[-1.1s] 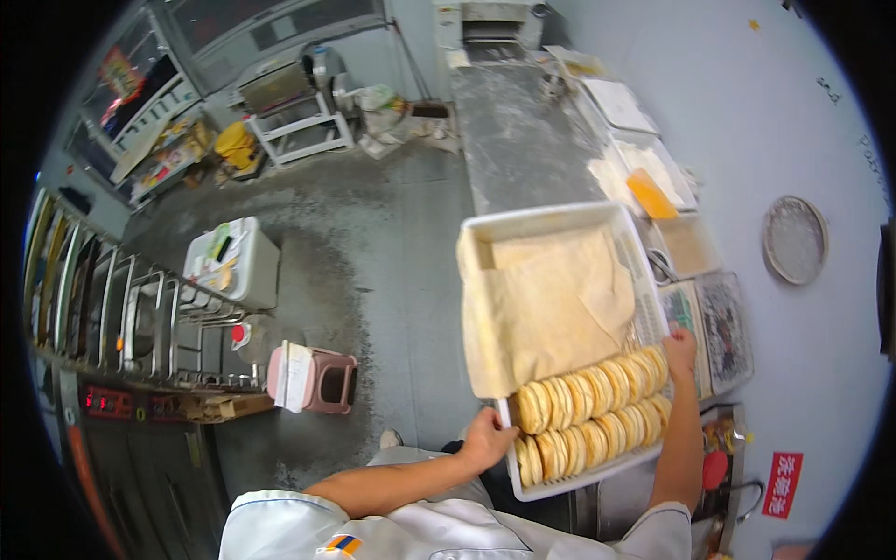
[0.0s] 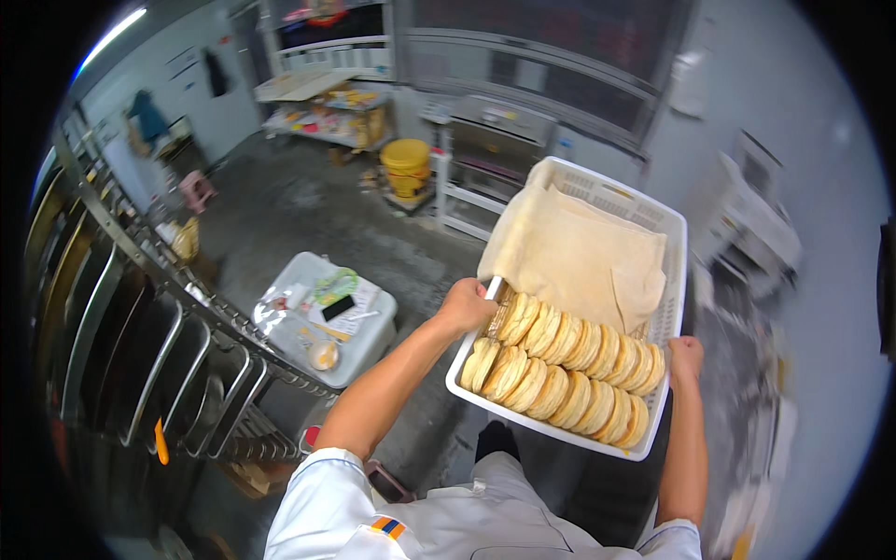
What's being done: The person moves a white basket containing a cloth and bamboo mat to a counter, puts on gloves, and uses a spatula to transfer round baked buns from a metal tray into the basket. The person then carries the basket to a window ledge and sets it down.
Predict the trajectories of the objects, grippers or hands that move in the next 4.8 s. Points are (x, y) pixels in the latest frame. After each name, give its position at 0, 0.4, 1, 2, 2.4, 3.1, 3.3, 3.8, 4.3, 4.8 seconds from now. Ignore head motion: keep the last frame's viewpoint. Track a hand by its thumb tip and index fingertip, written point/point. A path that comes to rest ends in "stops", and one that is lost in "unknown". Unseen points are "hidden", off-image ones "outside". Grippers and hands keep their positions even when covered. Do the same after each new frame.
white plastic basket with cloth and buns: (577, 311) (435, 183) (324, 146) (304, 92) (316, 87) (322, 84) (322, 84) (328, 79) stops
left hand: (490, 308)/(480, 304) (363, 207)/(357, 208) (280, 176)/(278, 178) (273, 103)/(273, 105) (289, 93)/(288, 94) (300, 86)/(300, 87) (300, 84)/(301, 86) (298, 82)/(299, 81) (299, 123)/(306, 121) (324, 166)/(323, 166)
right hand: (668, 343)/(673, 342) (527, 176)/(530, 175) (382, 121)/(386, 120) (337, 84)/(339, 84) (342, 83)/(345, 84) (342, 82)/(346, 84) (341, 83)/(345, 85) (338, 81)/(343, 84) (315, 157)/(314, 160) (302, 245)/(301, 247)

